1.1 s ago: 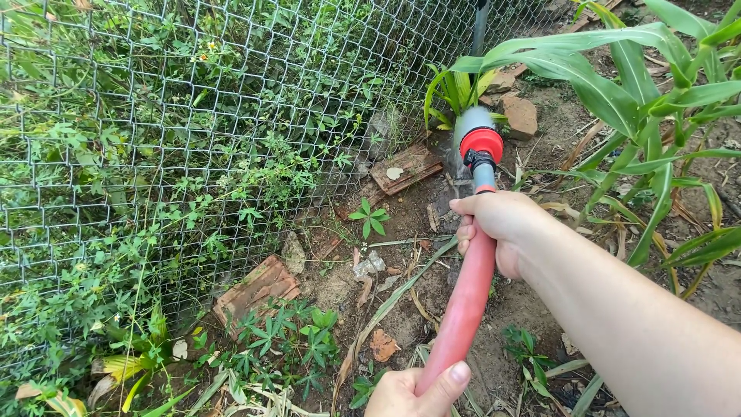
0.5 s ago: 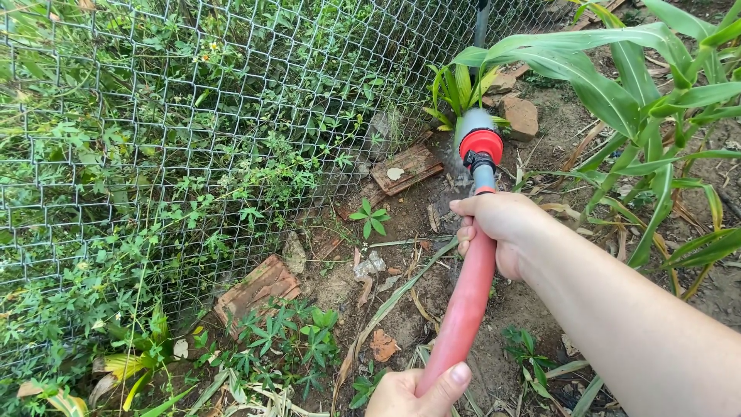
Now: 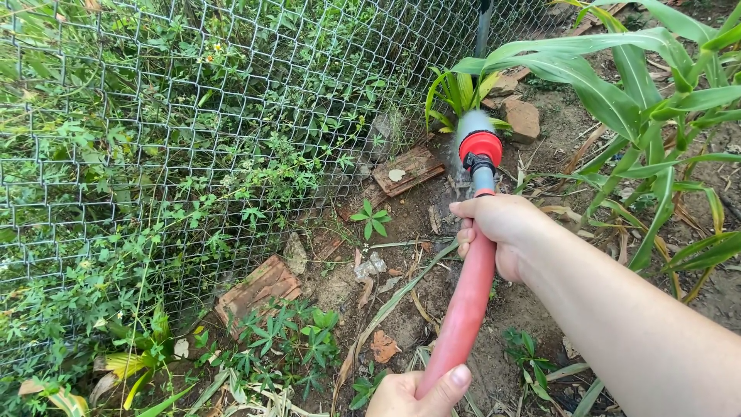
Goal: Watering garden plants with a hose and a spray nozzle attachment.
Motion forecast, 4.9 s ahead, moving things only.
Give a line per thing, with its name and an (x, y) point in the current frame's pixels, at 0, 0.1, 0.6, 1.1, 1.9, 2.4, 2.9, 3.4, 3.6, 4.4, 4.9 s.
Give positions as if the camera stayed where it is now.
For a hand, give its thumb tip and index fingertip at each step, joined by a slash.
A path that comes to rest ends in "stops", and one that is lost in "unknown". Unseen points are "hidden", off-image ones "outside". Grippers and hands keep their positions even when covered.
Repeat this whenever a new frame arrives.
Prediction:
red garden hose with spray nozzle: (484, 193) (485, 194) (486, 193) (489, 192) (489, 193) (488, 196) (493, 198) (578, 203) (625, 221) (696, 276) (671, 281)
right hand: (459, 208)/(462, 211) (460, 208)/(462, 211) (461, 207)/(464, 211) (462, 206)/(466, 209) (463, 208)/(465, 211) (462, 210)/(465, 212) (466, 212)/(468, 215) (533, 221)/(556, 205) (589, 232)/(612, 206) (658, 278)/(667, 273) (633, 282)/(641, 278)

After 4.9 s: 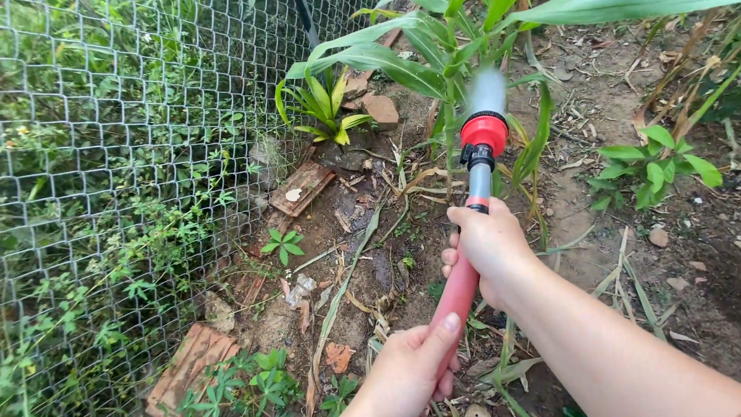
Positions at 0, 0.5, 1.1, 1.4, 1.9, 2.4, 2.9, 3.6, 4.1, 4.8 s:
red garden hose with spray nozzle: (478, 202) (474, 217) (479, 229) (500, 222) (525, 239) (523, 237) (488, 237) (495, 230) (546, 238) outside
left hand: (450, 318)/(452, 365) (435, 330)/(440, 363) (449, 347)/(452, 361) (484, 342)/(490, 360) (537, 342)/(535, 395) (460, 256)/(475, 288) (473, 222)/(489, 251) (498, 217)/(506, 238) (559, 216)/(565, 235) outside
right hand: (456, 213)/(463, 207) (451, 225)/(461, 222) (457, 243)/(467, 231) (482, 238)/(488, 227) (509, 257)/(510, 247) (504, 255)/(509, 245) (472, 253)/(478, 241) (480, 253)/(493, 232) (506, 279)/(593, 209) (596, 375)/(606, 385)

